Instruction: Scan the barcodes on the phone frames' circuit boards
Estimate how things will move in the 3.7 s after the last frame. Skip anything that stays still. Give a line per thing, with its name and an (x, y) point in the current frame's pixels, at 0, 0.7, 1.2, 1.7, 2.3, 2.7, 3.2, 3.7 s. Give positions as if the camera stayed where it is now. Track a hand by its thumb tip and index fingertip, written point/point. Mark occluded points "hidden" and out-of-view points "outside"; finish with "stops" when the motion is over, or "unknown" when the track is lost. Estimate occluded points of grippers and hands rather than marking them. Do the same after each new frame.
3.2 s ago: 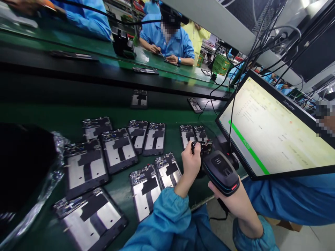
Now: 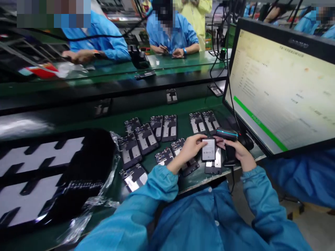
black handheld barcode scanner: (228, 138) (242, 157) (240, 152) (239, 148) (230, 169) (215, 144) (216, 154) (216, 150)
phone frame with circuit board: (213, 160) (202, 138) (207, 94) stops
phone frame with circuit board: (216, 89) (216, 89) (219, 89) (186, 91) (197, 133) (202, 135) (206, 138) (210, 138)
flat silver phone battery: (208, 149) (203, 141) (209, 96) stops
left hand: (206, 142)/(207, 138) (202, 127)/(194, 119) (230, 78)/(225, 79) (184, 81)/(190, 82) (197, 126)/(200, 127) (191, 130)/(192, 120) (199, 129)/(196, 130) (197, 130)/(200, 132)
right hand: (223, 143)/(218, 140) (237, 161)/(232, 154) unknown

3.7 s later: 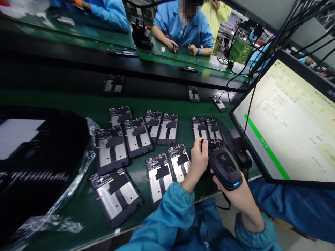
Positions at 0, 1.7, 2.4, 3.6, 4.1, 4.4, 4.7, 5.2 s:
black handheld barcode scanner: (225, 168) (265, 180) (248, 160) (243, 156) (247, 158) (247, 159) (247, 160) (235, 154)
phone frame with circuit board: (212, 149) (229, 148) hidden (219, 165) (220, 165) (219, 167) (221, 168) (218, 171)
left hand: (205, 140)/(207, 143) (225, 145)/(218, 132) unknown
right hand: (213, 177)/(215, 171) (251, 193)/(250, 195) (245, 172)/(241, 169) (234, 163)/(240, 165) (238, 166)/(245, 167) (239, 168)/(244, 169) (237, 168)/(243, 168) (226, 165)/(233, 163)

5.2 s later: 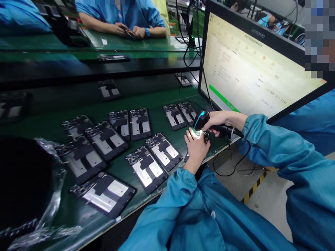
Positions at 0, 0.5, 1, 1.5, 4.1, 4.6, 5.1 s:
black handheld barcode scanner: (205, 122) (206, 119) (203, 119) (197, 120) hidden (207, 126) (209, 129)

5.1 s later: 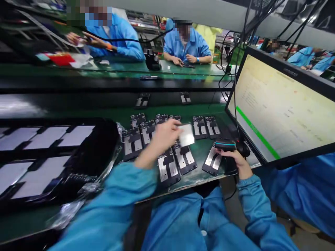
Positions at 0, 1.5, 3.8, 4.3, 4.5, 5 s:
black handheld barcode scanner: (226, 147) (233, 159) (213, 137) (199, 115) (225, 117) (219, 163)
phone frame with circuit board: (213, 160) (198, 111) hidden hidden hidden hidden
phone frame with circuit board: (185, 98) (185, 98) (208, 158) (190, 150) (193, 143) (197, 138)
right hand: (222, 153)/(218, 148) (226, 166)/(222, 157) (206, 140)/(202, 144) (185, 122)/(194, 115) (208, 124)/(212, 125) (210, 171)/(215, 182)

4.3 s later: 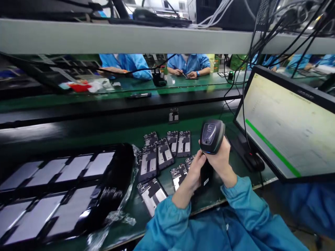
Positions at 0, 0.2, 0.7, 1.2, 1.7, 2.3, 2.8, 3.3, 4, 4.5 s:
black handheld barcode scanner: (212, 137) (241, 140) (238, 186) (222, 164) (219, 169) (223, 175) (222, 178) (227, 185) (223, 175) (233, 179)
phone frame with circuit board: (205, 171) (207, 163) (209, 155) (214, 154) (206, 156) (204, 166) (208, 159) (208, 160) (207, 160) (211, 161)
left hand: (204, 156)/(207, 149) (198, 157)/(214, 153) (202, 145)/(217, 149) (216, 153)/(216, 151) (204, 157)/(202, 149) (201, 153)/(208, 154) (208, 152)/(207, 152) (202, 150)/(204, 156) (201, 152)/(201, 160) (206, 153)/(206, 158)
right hand: (199, 144)/(208, 136) (225, 148)/(227, 147) (231, 197)/(237, 208) (209, 174)/(217, 162) (209, 183)/(215, 169) (218, 193)/(219, 182) (216, 188)/(223, 190) (218, 194)/(219, 187) (213, 188)/(217, 182) (223, 194)/(231, 196)

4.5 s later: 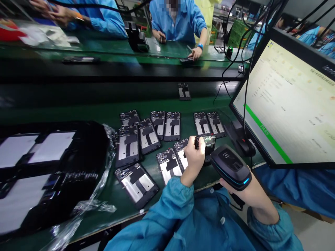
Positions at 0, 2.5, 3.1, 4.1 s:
black handheld barcode scanner: (231, 168) (230, 152) (240, 147) hidden
phone frame with circuit board: (206, 148) (223, 163) (223, 163) hidden
right hand: (219, 184)/(228, 186) (226, 163)/(224, 157) (235, 153)/(228, 147) unknown

